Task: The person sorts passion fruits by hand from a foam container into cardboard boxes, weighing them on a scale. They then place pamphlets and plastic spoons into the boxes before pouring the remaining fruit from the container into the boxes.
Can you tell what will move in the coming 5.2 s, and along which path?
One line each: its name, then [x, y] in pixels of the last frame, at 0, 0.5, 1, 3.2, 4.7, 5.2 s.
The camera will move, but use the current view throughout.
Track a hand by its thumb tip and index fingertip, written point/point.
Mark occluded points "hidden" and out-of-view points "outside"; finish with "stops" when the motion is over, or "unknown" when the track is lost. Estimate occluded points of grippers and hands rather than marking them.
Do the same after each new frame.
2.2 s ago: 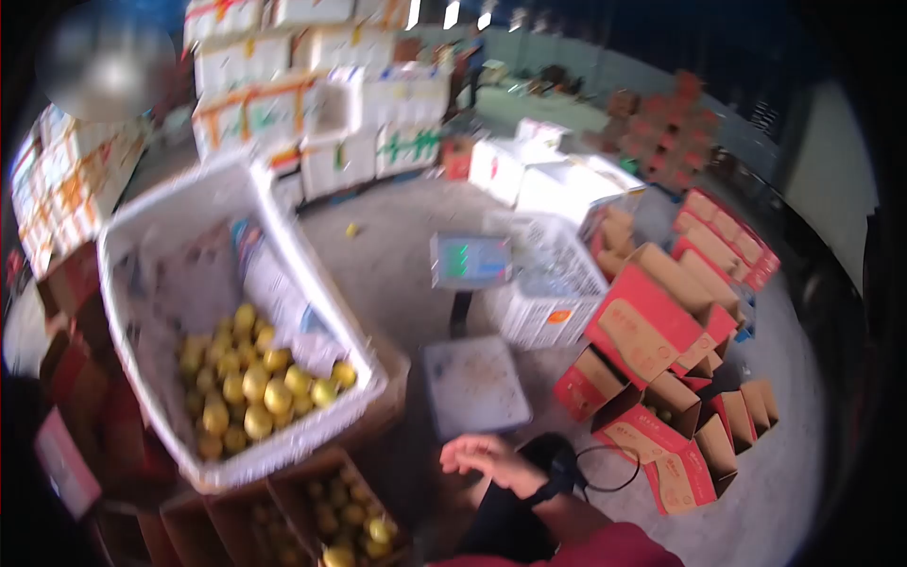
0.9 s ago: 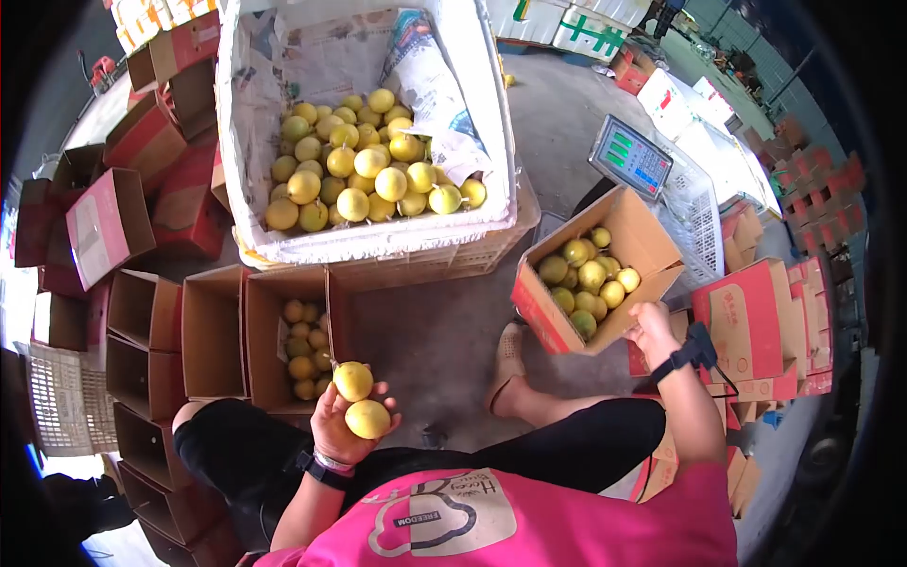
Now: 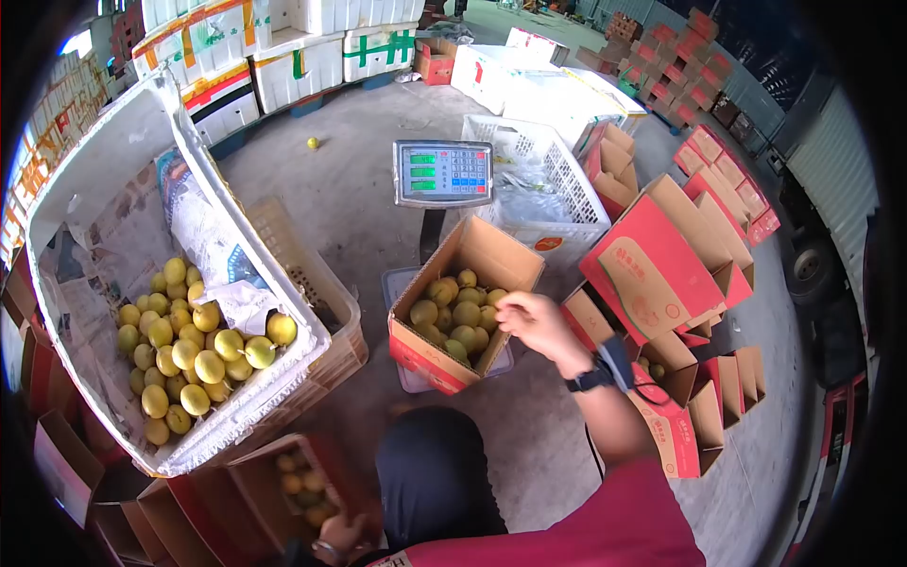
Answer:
red cardboard box full of passion fruit: [463, 305] [464, 310] [454, 315] [643, 491] hidden hidden
red cardboard box with a few passion fruits: [191, 520] [191, 520] [214, 527] [244, 529] [216, 555] [216, 555]
left hand: [359, 518]/[355, 519] [227, 527]/[220, 516] [251, 539]/[244, 537] [297, 548]/[286, 537] [166, 466]/[134, 434] [129, 526]/[108, 517]
right hand: [500, 314]/[498, 311] [441, 346]/[434, 332] [427, 319]/[432, 311] [671, 426]/[664, 411] [279, 485]/[264, 455] [295, 515]/[309, 488]

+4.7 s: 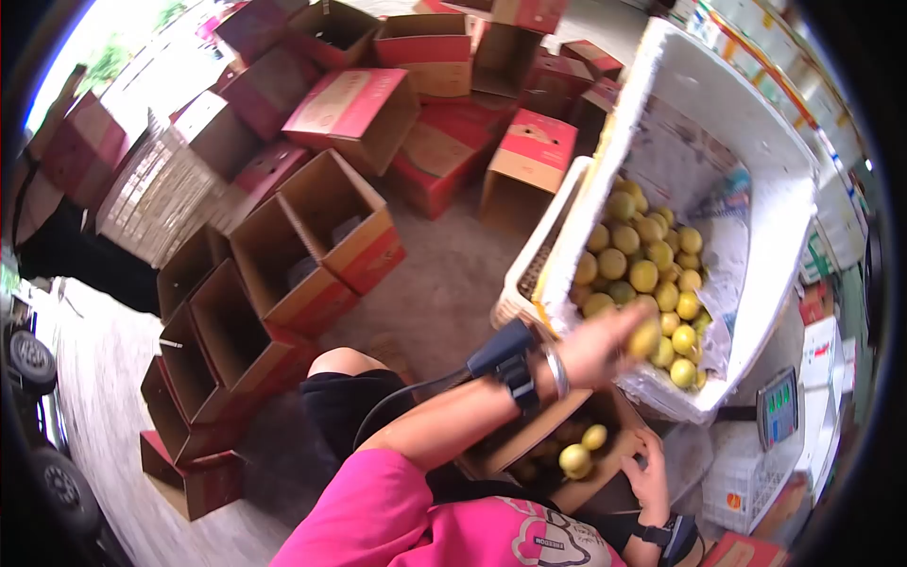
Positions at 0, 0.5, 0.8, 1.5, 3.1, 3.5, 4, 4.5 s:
white foam container of passion fruit: [680, 227] [680, 227] [680, 227] [680, 227] [680, 227] [680, 227] [684, 227] [741, 227]
red cardboard box with a few passion fruits: [520, 437] [520, 437] [513, 400] [539, 462] [528, 421] stops
red cardboard box with a pamphlet: [340, 220] [344, 218] [347, 225] [430, 327] [466, 363] stops
left hand: [627, 366]/[646, 317] [371, 233]/[361, 197] [357, 275]/[356, 263] [392, 435]/[401, 427] [508, 323]/[536, 229] outside [631, 139]/[624, 119] [624, 163]/[624, 115]
right hand: [623, 460]/[636, 433] [551, 458]/[570, 452] [510, 443]/[513, 451] [547, 489]/[550, 482] [699, 406]/[704, 392] [718, 283]/[726, 267] [780, 273]/[791, 268] [807, 383]/[821, 379]

